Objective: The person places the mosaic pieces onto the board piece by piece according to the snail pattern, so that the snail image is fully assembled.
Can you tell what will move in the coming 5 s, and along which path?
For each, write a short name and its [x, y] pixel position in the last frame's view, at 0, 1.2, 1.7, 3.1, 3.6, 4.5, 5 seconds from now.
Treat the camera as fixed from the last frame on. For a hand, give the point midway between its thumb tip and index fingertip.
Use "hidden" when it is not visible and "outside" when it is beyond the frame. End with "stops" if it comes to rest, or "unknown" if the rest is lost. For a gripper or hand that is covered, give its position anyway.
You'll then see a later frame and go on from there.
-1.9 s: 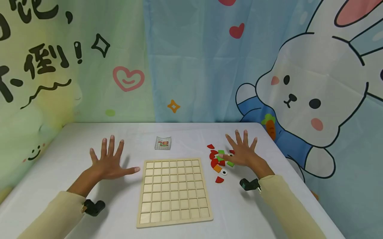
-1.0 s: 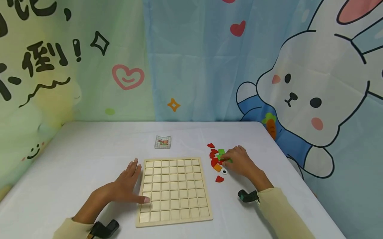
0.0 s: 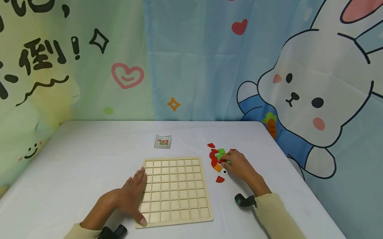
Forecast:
red quarter-circle piece: [222, 161] [218, 160] [209, 160] [191, 172] [189, 175] stops
right hand: [225, 160] [220, 157] [212, 158] [195, 170] stops

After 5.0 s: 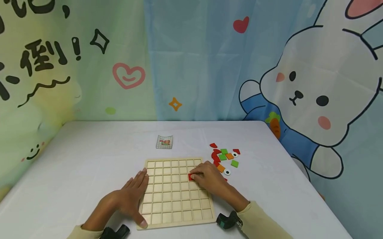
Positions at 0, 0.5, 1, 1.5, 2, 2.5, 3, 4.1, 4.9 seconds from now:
red quarter-circle piece: [216, 163] [216, 163] [216, 163] [216, 162] [215, 161] [216, 162] [215, 161] [210, 166] [197, 175]
right hand: [195, 172] [203, 166] [217, 159] [218, 161] [218, 158] [218, 161] [218, 159] [213, 162] [202, 170]

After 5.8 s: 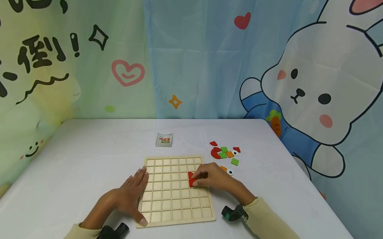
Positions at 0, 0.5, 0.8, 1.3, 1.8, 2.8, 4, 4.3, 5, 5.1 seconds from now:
orange square piece: [223, 169] [223, 169] [223, 169] [223, 169] [223, 169] [222, 169] [218, 170] [215, 169] [204, 168] [201, 169]
right hand: [197, 180] [197, 181] [197, 181] [197, 180] [198, 178] [224, 167] [221, 168] [218, 168] [207, 167] [205, 167]

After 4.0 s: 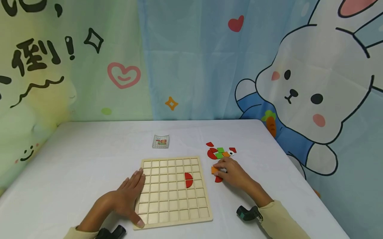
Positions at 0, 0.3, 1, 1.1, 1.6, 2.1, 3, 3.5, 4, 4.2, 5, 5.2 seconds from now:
orange square piece: [214, 171] [212, 170] [200, 169] [198, 169] [186, 173] [180, 177] stops
right hand: [218, 169] [215, 168] [204, 167] [201, 168] [190, 172] [185, 175] [185, 174] [185, 173] [197, 161] [205, 158] [227, 151] [228, 152]

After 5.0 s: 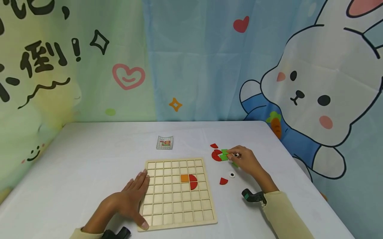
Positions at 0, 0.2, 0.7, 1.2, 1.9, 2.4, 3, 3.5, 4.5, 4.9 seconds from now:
orange square piece: [230, 156] [230, 156] [230, 156] [229, 156] [227, 155] [221, 156] [213, 157] [205, 163] [189, 182] [186, 186]
right hand: [231, 153] [232, 154] [233, 154] [232, 154] [231, 153] [225, 154] [217, 157] [209, 161] [193, 180] [190, 183]

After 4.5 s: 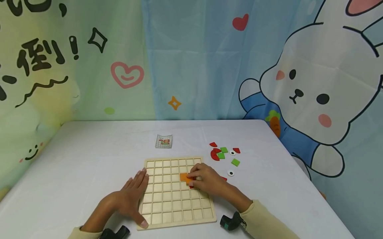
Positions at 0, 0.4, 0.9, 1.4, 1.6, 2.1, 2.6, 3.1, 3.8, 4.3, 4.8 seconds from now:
right hand: [192, 178] [189, 182] [188, 183] [188, 183] [189, 182] [197, 172] [211, 167] [219, 173] [225, 177] [222, 179] [222, 178]

